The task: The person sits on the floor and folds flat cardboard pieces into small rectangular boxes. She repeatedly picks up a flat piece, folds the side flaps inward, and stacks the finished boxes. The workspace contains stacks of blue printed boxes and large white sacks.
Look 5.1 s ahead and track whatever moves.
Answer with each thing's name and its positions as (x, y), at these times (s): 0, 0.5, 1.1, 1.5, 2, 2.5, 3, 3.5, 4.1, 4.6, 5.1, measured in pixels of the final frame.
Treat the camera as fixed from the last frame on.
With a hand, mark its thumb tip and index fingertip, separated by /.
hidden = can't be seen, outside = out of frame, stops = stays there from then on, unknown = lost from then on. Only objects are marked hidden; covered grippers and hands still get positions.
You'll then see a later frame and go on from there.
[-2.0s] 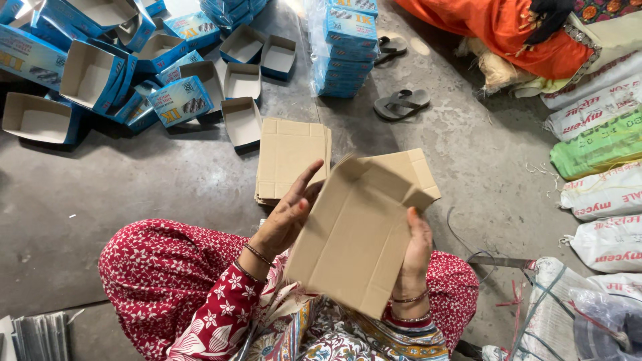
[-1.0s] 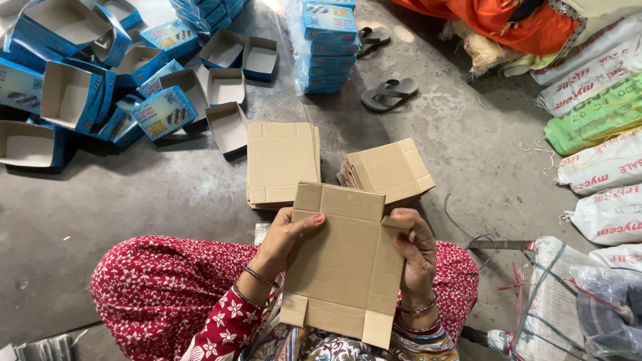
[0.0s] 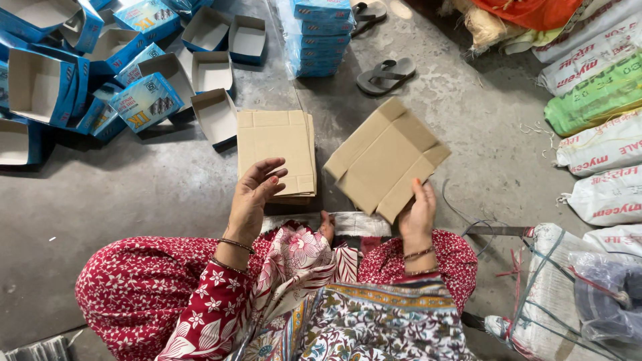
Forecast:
bunch of brown cardboard blanks: (275, 150) (275, 150) (275, 150) (276, 156) (294, 152) (326, 172) (356, 208) (346, 282) (345, 284) (343, 178) (342, 239)
left hand: (277, 178)/(277, 161) (267, 182)/(269, 172) (264, 172)/(251, 149) (268, 170)/(257, 144) (273, 159)/(268, 146) (297, 181)/(295, 157) (313, 202)/(304, 168) (324, 206)/(325, 199) (326, 237)/(317, 241) (332, 230)/(332, 212) (310, 194)/(315, 189)
right hand: (417, 177)/(412, 169) (398, 172)/(415, 172) (319, 171)/(327, 148) (312, 174)/(323, 140) (330, 164)/(331, 151) (358, 163)/(360, 151) (376, 210)/(389, 191) (407, 231)/(410, 204) (398, 218)/(396, 209) (379, 214)/(378, 210) (425, 212)/(407, 192)

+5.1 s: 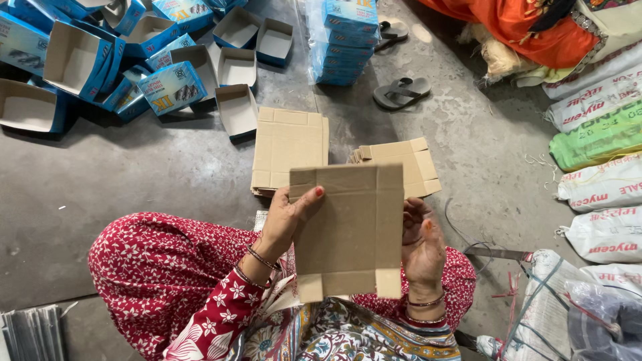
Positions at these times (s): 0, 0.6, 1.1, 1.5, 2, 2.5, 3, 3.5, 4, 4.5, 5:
bunch of brown cardboard blanks: (347, 231) (337, 253) (343, 260) (359, 197) (399, 168) stops
bunch of brown cardboard blanks: (288, 146) (288, 146) (288, 146) (288, 146) (288, 146) (288, 146) (287, 137) (290, 116) (306, 139) (416, 191) (379, 257)
left hand: (317, 190)/(322, 187) (326, 196)/(330, 192) (320, 211)/(314, 214) (295, 176)/(295, 152) (277, 180)/(280, 170) (274, 166)/(268, 146) (274, 170)/(273, 139) (278, 144)/(268, 124) (289, 151)/(285, 135) (339, 226)/(363, 197) (335, 200)/(336, 173)
right hand: (427, 221)/(410, 201) (395, 228)/(397, 220) (391, 215)/(395, 205) (401, 205)/(396, 195) (408, 179)/(415, 180) (402, 176)/(447, 161) (317, 173)/(331, 143) (330, 165)/(336, 141) (331, 166)/(333, 157) (383, 184)/(390, 167) (390, 220)/(405, 191)

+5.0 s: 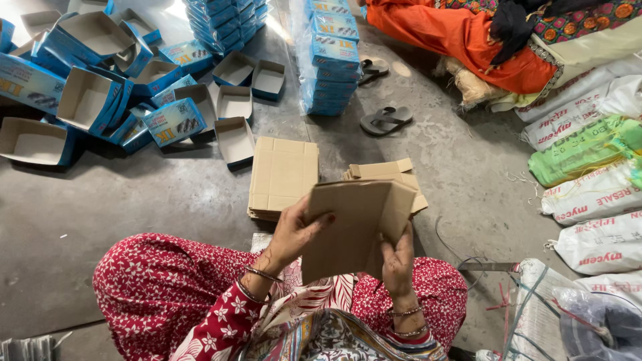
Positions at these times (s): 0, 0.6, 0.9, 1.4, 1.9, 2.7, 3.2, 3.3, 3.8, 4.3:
bunch of brown cardboard blanks: (353, 228) (338, 267) (337, 279) (329, 269) (361, 206) (327, 268) (343, 289) (343, 301) (360, 302) (327, 248)
left hand: (329, 219)/(330, 193) (323, 218)/(323, 199) (295, 236)/(313, 233) (303, 212)/(306, 209) (306, 229)/(305, 201) (305, 231)/(309, 233) (318, 236)/(321, 233) (323, 240)/(321, 241) (369, 218)/(366, 213) (311, 195)/(314, 188)
right hand: (384, 237)/(396, 209) (394, 240)/(399, 227) (383, 236)/(386, 228) (354, 248)/(353, 231) (402, 231)/(403, 219) (373, 252)/(371, 228) (386, 275)/(393, 251) (388, 288)/(395, 260) (414, 283)/(414, 274) (614, 211)/(587, 157)

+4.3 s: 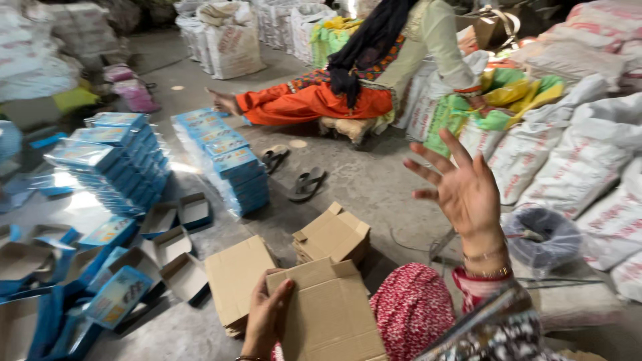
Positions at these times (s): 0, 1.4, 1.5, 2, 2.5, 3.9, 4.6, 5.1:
bunch of brown cardboard blanks: (326, 319) (306, 315) (307, 321) (298, 308) (333, 231) stops
bunch of brown cardboard blanks: (242, 277) (242, 277) (242, 277) (242, 277) (242, 277) (247, 274) (239, 268) (269, 270)
left hand: (287, 282)/(287, 274) (277, 304)/(277, 306) (267, 311)/(270, 317) (254, 300)/(237, 274) (254, 303)/(251, 289) (244, 306)/(217, 289) (241, 290)/(231, 277) (272, 317)/(250, 303)
right hand: (480, 157)/(443, 134) (335, 280)/(331, 271) (333, 289)/(330, 280) (327, 300)/(328, 272) (347, 238)/(371, 217) (282, 289)/(279, 253) (271, 280)/(267, 270) (310, 288)/(314, 261)

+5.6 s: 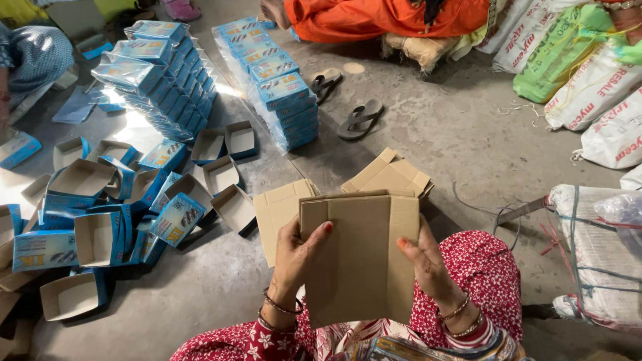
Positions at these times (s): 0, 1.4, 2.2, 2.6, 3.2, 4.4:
bunch of brown cardboard blanks: (358, 258) (348, 282) (326, 261) (347, 277) (347, 290) (362, 199)
left hand: (322, 223)/(322, 215) (313, 255)/(315, 225) (293, 233)/(294, 219) (315, 242)/(315, 234) (318, 235)/(319, 229) (351, 257)/(341, 233)
right hand: (402, 241)/(394, 213) (380, 238)/(371, 219) (344, 231)/(340, 201) (366, 247)/(355, 223) (370, 254)/(365, 242) (401, 229)/(400, 214)

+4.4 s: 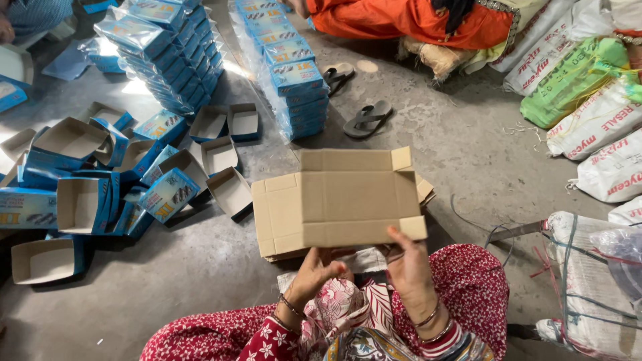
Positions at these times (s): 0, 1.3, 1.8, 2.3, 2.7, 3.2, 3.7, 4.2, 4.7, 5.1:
bunch of brown cardboard blanks: (361, 198) (349, 289) (354, 281) (352, 275) (384, 196) (390, 187) (397, 189) stops
bunch of brown cardboard blanks: (280, 215) (280, 215) (280, 215) (280, 215) (280, 215) (280, 215) (280, 215) (293, 215) (298, 204) (315, 236)
left hand: (342, 255)/(333, 229) (314, 249)/(311, 245) (317, 237)/(317, 224) (306, 245)/(306, 251) (289, 231)/(283, 202) (287, 224)/(285, 213) (281, 233)/(265, 214) (287, 236)/(273, 218) (281, 225)/(260, 202) (289, 229)/(286, 214)
right hand: (395, 233)/(396, 218) (383, 246)/(378, 226) (385, 242)/(384, 239) (376, 247)/(373, 230) (413, 204)/(405, 194) (396, 202)/(423, 193) (346, 210)/(347, 187) (327, 228)/(327, 195) (330, 215)/(329, 192) (330, 218)/(324, 207)

